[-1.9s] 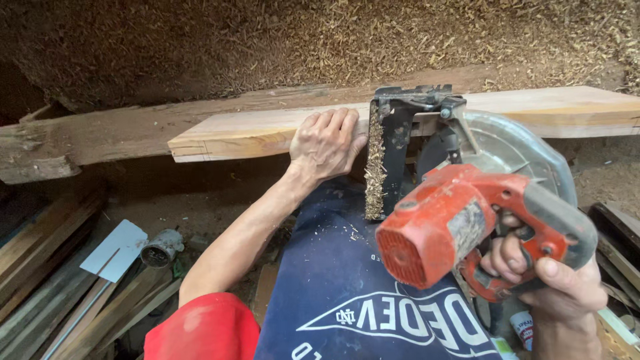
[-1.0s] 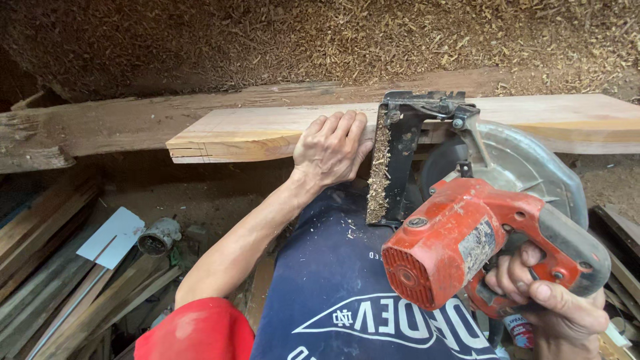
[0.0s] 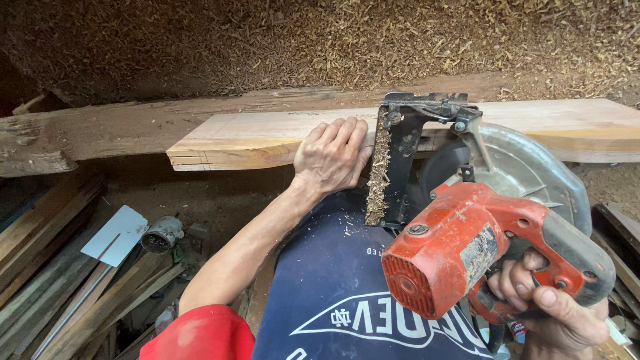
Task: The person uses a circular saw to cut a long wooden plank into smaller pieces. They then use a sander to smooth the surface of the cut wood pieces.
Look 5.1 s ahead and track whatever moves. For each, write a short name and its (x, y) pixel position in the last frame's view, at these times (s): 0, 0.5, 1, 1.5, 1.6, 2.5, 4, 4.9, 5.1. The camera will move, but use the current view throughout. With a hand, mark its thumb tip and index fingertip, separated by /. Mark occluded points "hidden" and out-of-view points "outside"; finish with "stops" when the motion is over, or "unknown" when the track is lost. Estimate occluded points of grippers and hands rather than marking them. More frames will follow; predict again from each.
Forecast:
red and silver circular saw: (487, 207) (489, 207) (489, 206) (489, 203) (489, 202) (497, 193) (597, 126) (444, 325) (377, 327)
pale curved wooden plank with a slot: (420, 133) (421, 134) (420, 135) (419, 134) (418, 134) (419, 134) (402, 137) (464, 162) (455, 162)
left hand: (367, 148)/(361, 122) (367, 149)/(363, 124) (367, 149)/(361, 126) (365, 149)/(361, 127) (365, 150)/(360, 127) (366, 150)/(359, 127) (286, 158)/(275, 150) (230, 143)/(243, 124) (214, 147)/(241, 136)
right hand: (550, 290)/(535, 265) (553, 287)/(537, 264) (554, 285)/(541, 266) (554, 282)/(540, 260) (553, 281)/(540, 259) (558, 277)/(554, 257) (617, 226)/(598, 244) outside outside

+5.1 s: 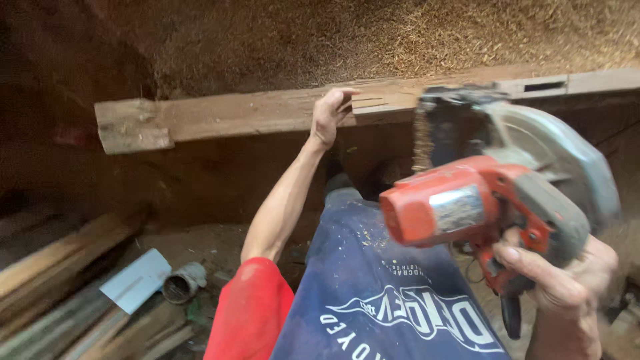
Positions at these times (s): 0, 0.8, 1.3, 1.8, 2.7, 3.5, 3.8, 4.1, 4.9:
red and silver circular saw: (500, 182) (449, 165) (450, 167) (451, 170) (449, 158) (442, 139) (441, 134) (444, 133) (451, 123)
pale curved wooden plank with a slot: (535, 87) (512, 62) (505, 58) (503, 58) (501, 56) (493, 51) (494, 51) (493, 49) (500, 47)
left hand: (336, 92)/(354, 90) (363, 107)/(362, 104) (364, 104)/(363, 101) (363, 105)/(363, 102) (364, 102)/(362, 104) (359, 102)/(359, 98) (358, 106)/(358, 103) stops
right hand: (506, 253)/(517, 220) (573, 188)/(493, 199) (576, 199)/(501, 214) (575, 202)/(500, 216) (563, 183)/(499, 203) (502, 171)/(491, 174) (500, 166)/(491, 169) (500, 168)/(497, 168) (506, 165)/(503, 158)

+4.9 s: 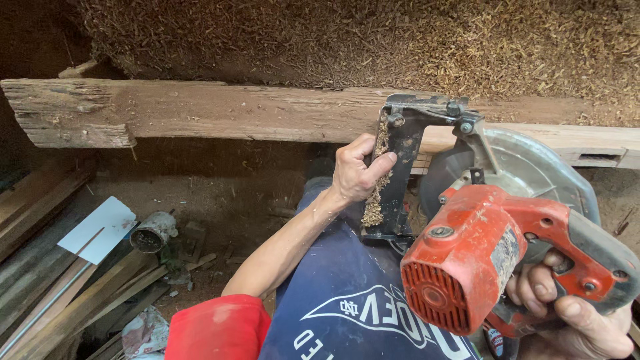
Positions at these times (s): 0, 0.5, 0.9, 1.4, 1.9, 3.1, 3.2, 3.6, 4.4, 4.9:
red and silver circular saw: (502, 211) (513, 201) (575, 175) outside outside outside outside outside (515, 175) (514, 177)
pale curved wooden plank with a slot: (595, 146) (620, 168) outside (477, 143) (529, 112) (457, 71) (444, 64) (454, 92) (446, 96) (446, 97)
left hand: (392, 157)/(391, 148) (391, 158)/(391, 149) (384, 157)/(393, 147) (371, 141)/(360, 126) (516, 87)/(484, 111) (436, 84)/(446, 69) (383, 82)/(391, 66) (383, 111)/(384, 87) (396, 115)/(384, 88) (393, 114)/(383, 88)
right hand: (567, 304)/(556, 276) (590, 291)/(566, 239) (637, 250)/(618, 201) outside outside outside outside outside outside/(565, 220) outside/(568, 231)

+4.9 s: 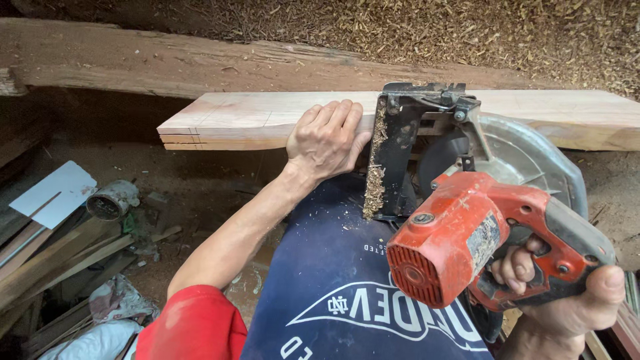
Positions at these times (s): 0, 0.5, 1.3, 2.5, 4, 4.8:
red and silver circular saw: (487, 198) (488, 194) (496, 198) (502, 191) (513, 179) (539, 123)
pale curved wooden plank with a slot: (420, 119) (417, 117) (423, 116) (427, 117) (430, 114) (434, 114)
right hand: (617, 272)/(535, 256) (619, 272)/(537, 254) (620, 281)/(549, 263) (631, 261)/(556, 249) (575, 261)/(574, 237) (618, 217)/(595, 184)

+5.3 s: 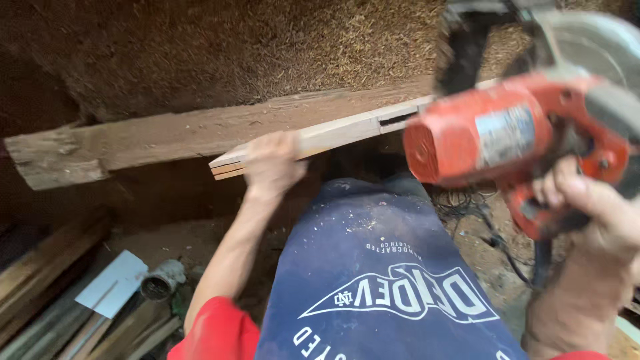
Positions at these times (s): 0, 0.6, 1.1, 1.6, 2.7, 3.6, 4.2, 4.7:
red and silver circular saw: (538, 108) (517, 218) (417, 210) (319, 173) (345, 162) (351, 158) (366, 158) (373, 154)
pale curved wooden plank with a slot: (395, 119) (430, 80) (444, 86) (410, 68) (375, 59) (380, 55) stops
left hand: (295, 154)/(290, 148) (299, 132)/(276, 108) (242, 109)/(263, 109) (266, 133)/(269, 115) (268, 130)/(270, 122) stops
right hand: (582, 182)/(567, 190) (516, 265)/(519, 259) (424, 280)/(436, 244) (359, 217)/(353, 180) (379, 209)/(389, 195) (387, 205)/(396, 195) (407, 205)/(413, 188) (423, 202)/(421, 184)

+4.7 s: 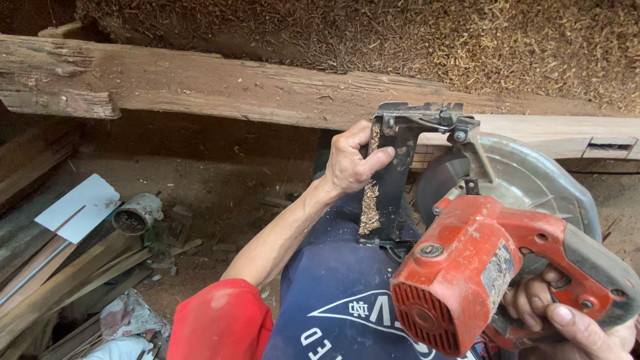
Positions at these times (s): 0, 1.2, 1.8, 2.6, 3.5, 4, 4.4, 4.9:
red and silver circular saw: (496, 220) (516, 200) (562, 173) outside outside (626, 30) (608, 30) (608, 30)
pale curved wooden plank with a slot: (598, 137) (611, 142) outside (593, 108) (312, 154) (323, 162) (333, 149) (336, 133)
left hand: (388, 153)/(388, 140) (388, 154)/(392, 137) (385, 148)/(390, 136) (492, 127)/(479, 90) (321, 203)/(314, 210) (370, 198)/(342, 201) (381, 152)/(356, 170) (391, 156)/(396, 159)
right hand: (566, 310)/(555, 280) (594, 302)/(580, 270) (637, 242)/(617, 187) outside outside (593, 81)/(597, 57) (463, 194)/(444, 151) outside

